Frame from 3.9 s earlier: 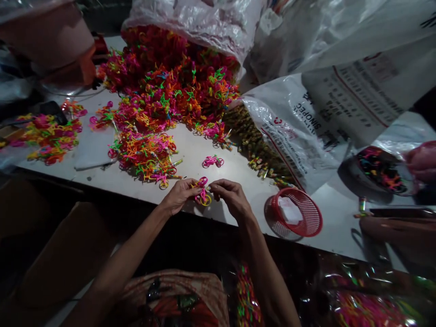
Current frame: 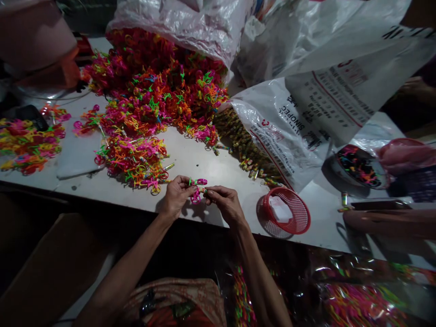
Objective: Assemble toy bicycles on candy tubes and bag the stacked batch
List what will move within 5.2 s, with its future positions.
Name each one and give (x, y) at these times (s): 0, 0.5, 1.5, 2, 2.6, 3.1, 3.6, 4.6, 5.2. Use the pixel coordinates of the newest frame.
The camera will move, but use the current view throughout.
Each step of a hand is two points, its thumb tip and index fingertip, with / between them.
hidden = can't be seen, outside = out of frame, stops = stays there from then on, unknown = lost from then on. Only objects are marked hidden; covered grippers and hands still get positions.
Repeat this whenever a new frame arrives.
pink and yellow toy bicycle with a red wheel: hidden hidden hidden (178, 158) (181, 180) (198, 188) (190, 192) (190, 196) hidden
gold-green candy tube: (205, 191) (194, 188) hidden hidden hidden hidden hidden hidden hidden
gold-green candy tube: hidden hidden (212, 169) (218, 177) (218, 177) (218, 177) (218, 177) (218, 177) (217, 173)
gold-green candy tube: hidden hidden hidden (231, 175) (233, 172) (206, 194) (206, 189) (197, 196) hidden
left hand: (201, 187)/(190, 182) (193, 183)/(182, 179) unknown
right hand: (206, 192)/(204, 190) (199, 189)/(196, 188) (220, 171)/(219, 170) (234, 178)/(232, 178) (232, 179)/(231, 173) (209, 188)/(209, 190) (206, 189)/(205, 189) (198, 196)/(198, 194) (219, 178)/(217, 178)

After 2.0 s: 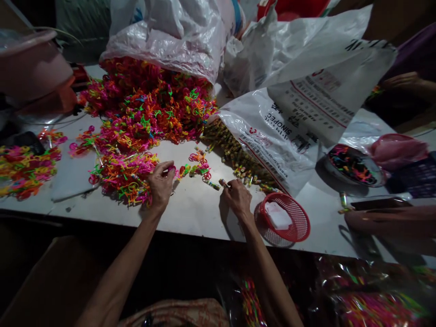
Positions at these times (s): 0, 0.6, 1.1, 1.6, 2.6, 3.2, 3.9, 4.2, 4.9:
pink and yellow toy bicycle with a red wheel: (169, 172) (174, 194) (191, 201) (182, 206) (182, 210) hidden hidden hidden hidden
green toy bicycle with yellow wheels: (187, 171) (187, 171) (187, 171) (187, 171) (187, 171) (187, 171) (188, 202) (190, 204) (188, 206)
gold-green candy tube: (214, 186) (214, 186) (214, 186) (214, 186) (214, 186) (210, 183) (204, 201) (200, 203) (197, 204)
gold-green candy tube: (224, 184) (226, 181) (199, 206) (198, 202) (189, 209) hidden hidden hidden hidden
left hand: (174, 168)/(173, 162) (179, 195)/(183, 189) (195, 205)/(191, 189) (187, 203)/(186, 203) (186, 205)/(181, 209) (168, 179)/(173, 170) (192, 205)/(189, 199) (193, 207)/(190, 201) (191, 209)/(191, 203)
right hand: (228, 187)/(226, 187) (226, 188)/(225, 182) (200, 200)/(202, 202) (197, 201)/(197, 201) (190, 209)/(190, 207) (212, 188)/(211, 188) (204, 200)/(210, 195) (201, 202)/(206, 199) (197, 201)/(197, 204)

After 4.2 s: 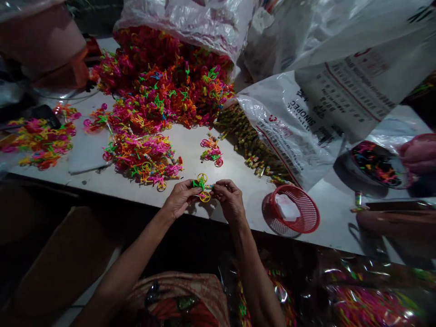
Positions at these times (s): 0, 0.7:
right hand: (214, 186)/(218, 184) (210, 185)/(209, 188)

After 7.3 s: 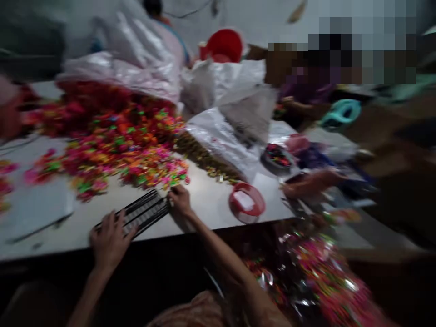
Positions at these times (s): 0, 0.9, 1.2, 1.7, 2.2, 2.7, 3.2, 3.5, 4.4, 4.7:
black plastic slotted rack: (138, 216) (148, 228) (151, 224) (154, 213) stops
green and yellow toy bicycle on a candy tube: hidden (144, 201) (147, 200) (132, 200) (139, 200) (137, 208) (121, 229) (122, 226) (120, 222) (121, 221)
left hand: (130, 225)/(124, 212) (132, 230)/(135, 225) (131, 226)/(126, 217) (131, 230)/(129, 233) (129, 227)/(128, 219) (127, 230)/(125, 218) (121, 233)/(124, 221) (124, 228)/(123, 219) (120, 224)/(123, 223) (121, 223)/(123, 223)
right hand: (170, 194)/(170, 196) (145, 207)/(149, 210) (148, 204)/(150, 207) (135, 212)/(137, 213) (133, 216)/(138, 212) (124, 220)/(129, 219) (124, 228)/(122, 230) (155, 184)/(150, 185) (140, 217)/(144, 219) (141, 226)/(142, 230)

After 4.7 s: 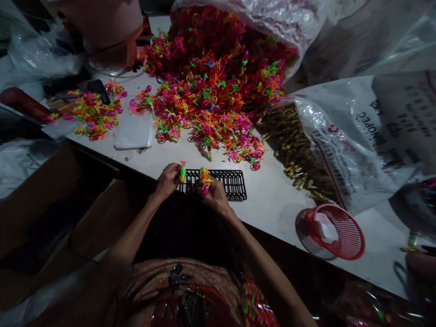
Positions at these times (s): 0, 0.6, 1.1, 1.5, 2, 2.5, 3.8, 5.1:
green and yellow toy bicycle on a candy tube: (183, 173) (185, 172) (185, 170) (186, 170) (185, 170) (186, 169) (187, 171) (188, 157)
orange and yellow toy bicycle on a candy tube: (204, 180) (205, 176) (206, 173) (190, 190) (182, 192) (186, 191) (187, 194) (186, 195)
pink, green and red toy bicycle on a candy tube: hidden hidden hidden hidden hidden (212, 153) (204, 162) hidden
left hand: (183, 174)/(184, 175) (183, 174)/(186, 174) (183, 173)/(185, 173) (184, 173)/(185, 172) (184, 170)/(186, 171) (185, 170)/(187, 172) (186, 172)/(189, 171) (192, 164)/(200, 154)
right hand: (200, 187)/(200, 191) (199, 183)/(202, 186) (201, 179)/(207, 181) (183, 189)/(189, 195) (191, 184)/(188, 183) (215, 165)/(215, 166) (197, 168)/(196, 168) (213, 172)/(216, 170)

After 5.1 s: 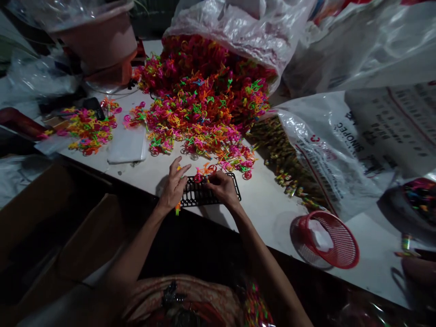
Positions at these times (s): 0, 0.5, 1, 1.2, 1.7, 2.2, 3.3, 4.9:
orange and red toy bicycle on a candy tube: (205, 173) (198, 193) (195, 192) (191, 198) (182, 207) stops
pink and green toy bicycle on a candy tube: hidden hidden hidden hidden hidden (246, 161) (272, 173) (272, 173)
left hand: (184, 176)/(192, 166) (184, 175)/(191, 165) (185, 175)/(192, 164) (185, 175)/(192, 164) (191, 181)/(191, 167) (189, 180)/(194, 168) stops
right hand: (205, 183)/(208, 181) (191, 196)/(196, 198) (188, 198)/(189, 200) (186, 199)/(188, 205) (205, 189)/(198, 184) (240, 169)/(239, 160) (240, 162)/(236, 161) unknown

